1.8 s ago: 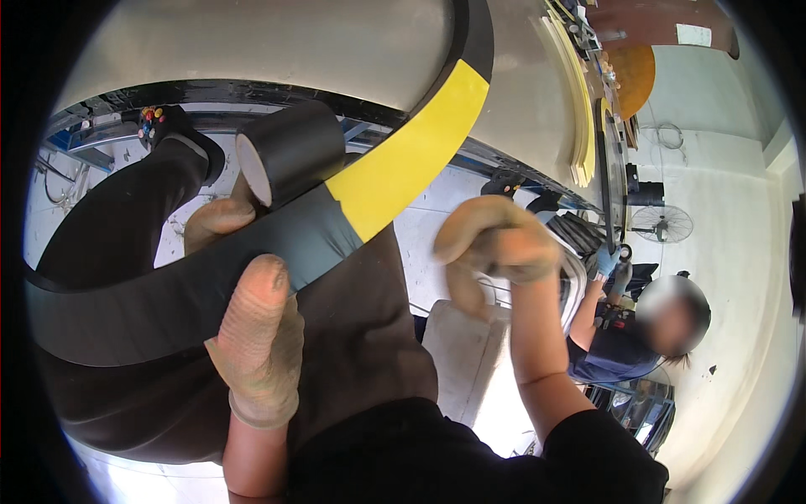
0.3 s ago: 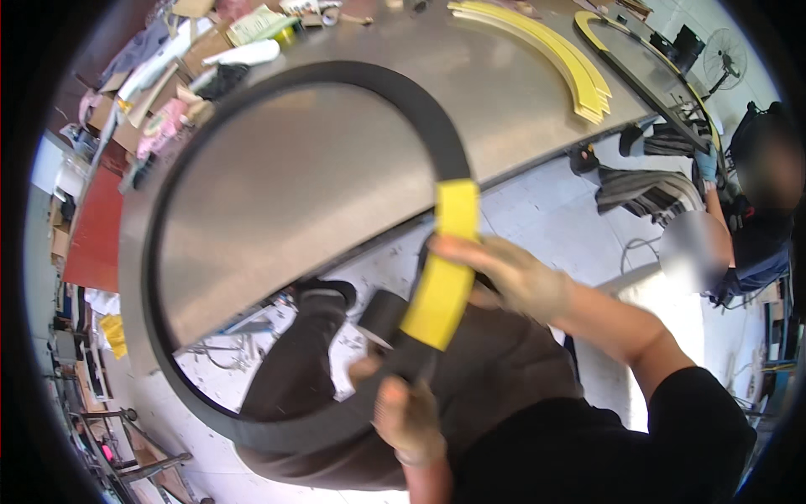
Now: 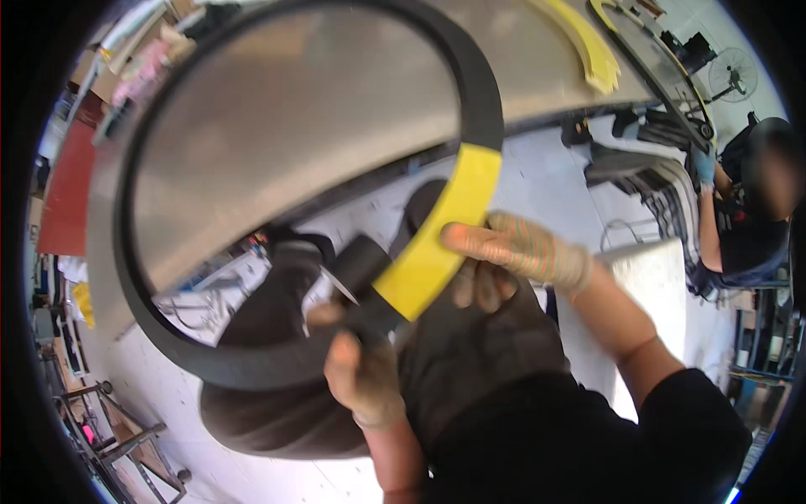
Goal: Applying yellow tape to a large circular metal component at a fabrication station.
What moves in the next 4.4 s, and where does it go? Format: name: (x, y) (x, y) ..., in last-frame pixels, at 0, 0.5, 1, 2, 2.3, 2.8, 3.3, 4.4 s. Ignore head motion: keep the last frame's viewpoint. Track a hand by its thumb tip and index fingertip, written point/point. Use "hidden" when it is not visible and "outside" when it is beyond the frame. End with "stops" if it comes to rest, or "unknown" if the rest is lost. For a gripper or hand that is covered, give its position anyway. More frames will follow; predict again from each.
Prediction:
large ring wrapped in black tape: (302, 183) (290, 241) (327, 236) (349, 222) (325, 220) (338, 214) (362, 228) (359, 203)
roll of black tape: (356, 267) (348, 244) (342, 223) (361, 221) (355, 236) (461, 319) (369, 206) (390, 202)
left hand: (337, 345)/(332, 296) (319, 311)/(315, 268) (327, 318)/(323, 273) (336, 315)/(318, 269) (354, 313)/(341, 268) (368, 286)/(339, 241) (362, 296)/(356, 251) (396, 294)/(372, 247)
right hand: (451, 237)/(454, 276) (336, 241)/(346, 294) (383, 268)/(357, 242) (401, 241)/(386, 228) (468, 250)/(451, 273) (502, 346)/(473, 300) (430, 235)/(402, 229) (429, 228)/(404, 194)

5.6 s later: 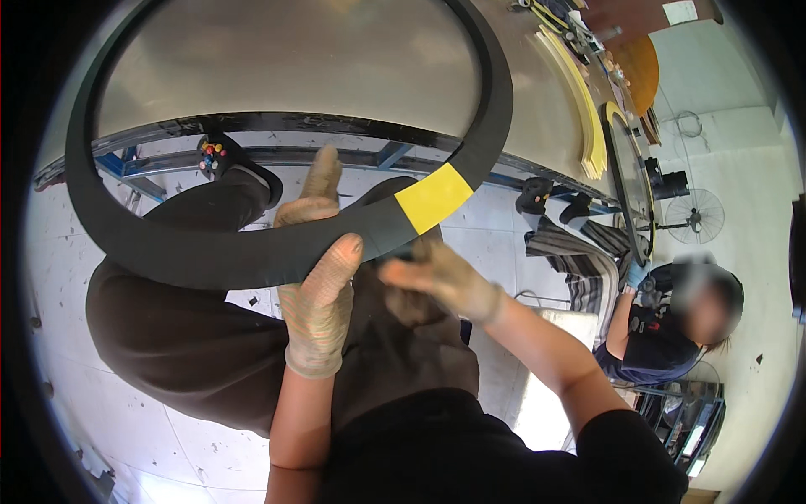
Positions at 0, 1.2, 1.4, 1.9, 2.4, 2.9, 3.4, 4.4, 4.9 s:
large ring wrapped in black tape: (290, 107) (310, 107) (304, 100) (315, 106) (304, 125) (321, 120) (338, 139) (329, 127) (315, 131)
roll of black tape: (397, 256) (372, 172) (372, 174) (394, 257) (397, 169) (475, 239) (391, 156) (355, 169) (432, 158)
left hand: (358, 245)/(331, 199) (383, 226)/(362, 210) (364, 225)/(374, 216) (380, 236)/(343, 197) (391, 228)/(351, 186) (395, 223)/(372, 178) (398, 234)/(379, 185) (361, 238)/(347, 183) (362, 214)/(355, 174)
right hand: (392, 269)/(378, 272) (414, 134)/(387, 181) (404, 139)/(373, 201) (401, 262)/(386, 263) (520, 233)/(473, 243) (521, 246)/(463, 234) (422, 186)/(395, 157) (370, 215)/(358, 188) (515, 160)/(449, 189)

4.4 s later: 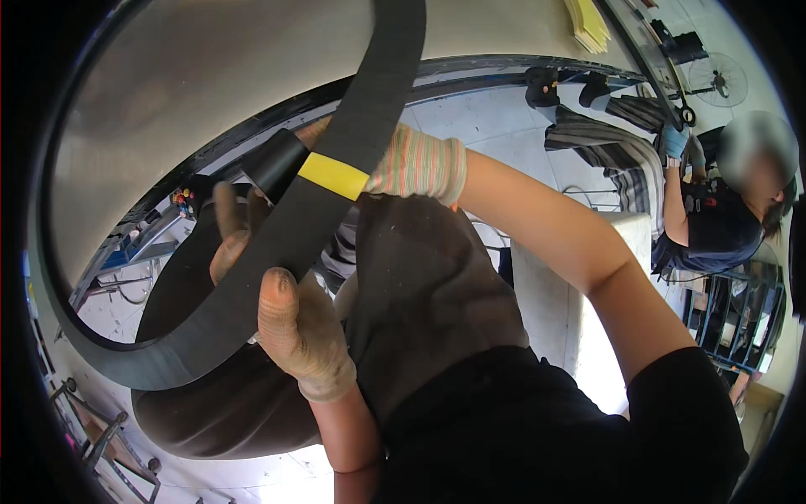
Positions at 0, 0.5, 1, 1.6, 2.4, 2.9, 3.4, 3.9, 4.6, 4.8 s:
large ring wrapped in black tape: (220, 145) (214, 156) (188, 180) (220, 197) (235, 188) (238, 191) (180, 170) (178, 130) stops
roll of black tape: (276, 164) (260, 158) (349, 291) (229, 194) (273, 173) (252, 176) (363, 248) (326, 233) (312, 230) (308, 229)
left hand: (261, 282)/(239, 211) (258, 247)/(249, 191) (210, 317)/(194, 251) (211, 307)/(218, 246) (243, 278)/(226, 216) (243, 288)/(233, 219) (231, 276)/(217, 213) (409, 409)/(401, 358) (430, 353)/(455, 330) (438, 318)/(464, 287)
right hand: (313, 206)/(295, 178) (388, 77)/(340, 162) (358, 329)/(390, 345) (377, 206)/(340, 199) (306, 219)/(311, 211) (451, 91)/(357, 154) (363, 266)/(410, 287) (354, 246)/(327, 245) outside outside

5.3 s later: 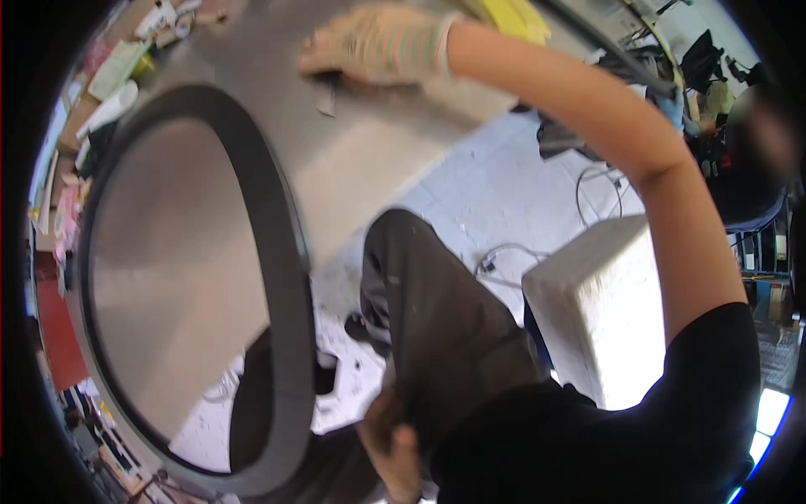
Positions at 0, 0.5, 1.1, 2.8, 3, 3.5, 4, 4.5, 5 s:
large ring wrapped in black tape: (189, 290) (189, 290) (189, 290) (189, 290) (189, 290) (189, 290) (189, 290) (189, 290) (200, 277)
roll of black tape: (324, 373) (325, 363) (327, 374) hidden hidden hidden hidden hidden (294, 68)
black-handled knife: (327, 88) (323, 207) (344, 397) hidden hidden (354, 50) (271, 96) hidden hidden
left hand: (410, 433)/(379, 398) (340, 359)/(306, 336) (343, 350)/(316, 333) (385, 308)/(406, 288) (381, 301)/(417, 272) (417, 425)/(416, 397) (375, 441)/(318, 438) (340, 375)/(300, 342) (326, 338)/(306, 321)
right hand: (340, 72)/(310, 67) (390, 247)/(387, 218) (367, 391)/(352, 370) (421, 321)/(412, 298) (360, 259)/(357, 238) (370, 37)/(367, 14) (346, 80)/(315, 43) outside (533, 461)/(511, 461)

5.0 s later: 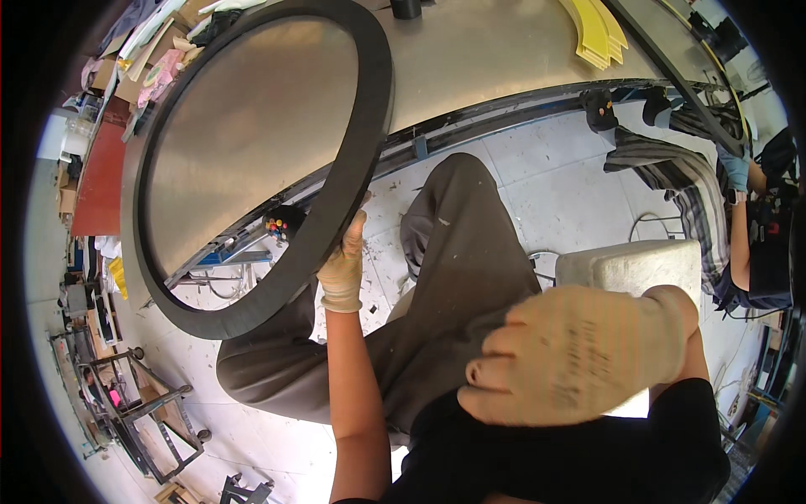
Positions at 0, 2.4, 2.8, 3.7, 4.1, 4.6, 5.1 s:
large ring wrapped in black tape: (258, 164) (96, 274) (69, 391) (80, 392) (84, 390) (102, 397) (114, 409)
left hand: (357, 216)/(345, 198) (114, 425)/(133, 421) unknown
right hand: (511, 396)/(488, 385) (123, 26)/(137, 16) unknown

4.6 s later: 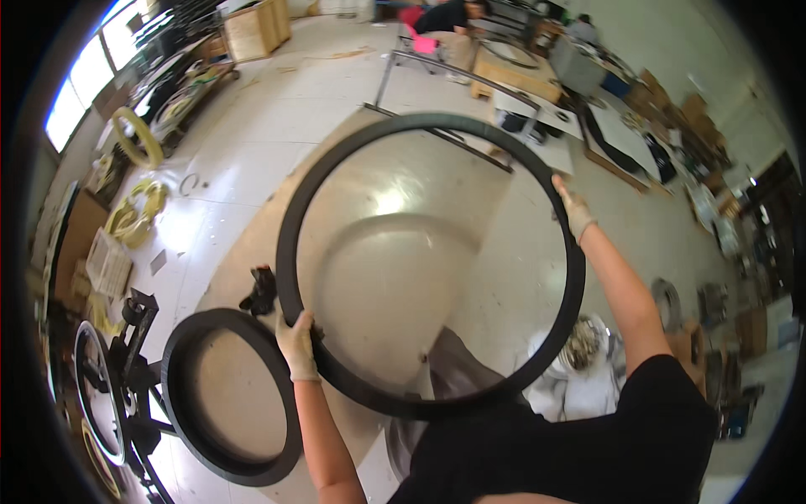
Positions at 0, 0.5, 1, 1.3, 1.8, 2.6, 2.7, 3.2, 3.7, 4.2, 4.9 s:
large ring wrapped in black tape: (431, 265) (387, 239) (378, 237) (376, 251) (378, 246) (370, 230) (367, 224) stops
small black crumpled bundle: (259, 291) (259, 291) (259, 291) (251, 281) (261, 283) (233, 276) (233, 276) (233, 276) (233, 276) hidden hidden
bare metal ring: (101, 391) (101, 391) (101, 391) (101, 391) (101, 391) (101, 391) (101, 391) (101, 391) (101, 391) (101, 391) (110, 407)
left hand: (309, 308)/(303, 308) (293, 299)/(277, 308) (283, 297)/(265, 313) (260, 300)/(248, 301) (254, 299)/(247, 285) (309, 347)/(298, 337) (377, 418)/(369, 408) outside unknown
right hand: (556, 176)/(553, 202) (454, 155)/(464, 173) (438, 167)/(459, 163) (436, 153)/(452, 155) (456, 179)/(462, 179) (385, 312)/(368, 292) (378, 344)/(357, 320) outside/(336, 496) outside (139, 460)/(124, 443) (132, 454)/(131, 448)

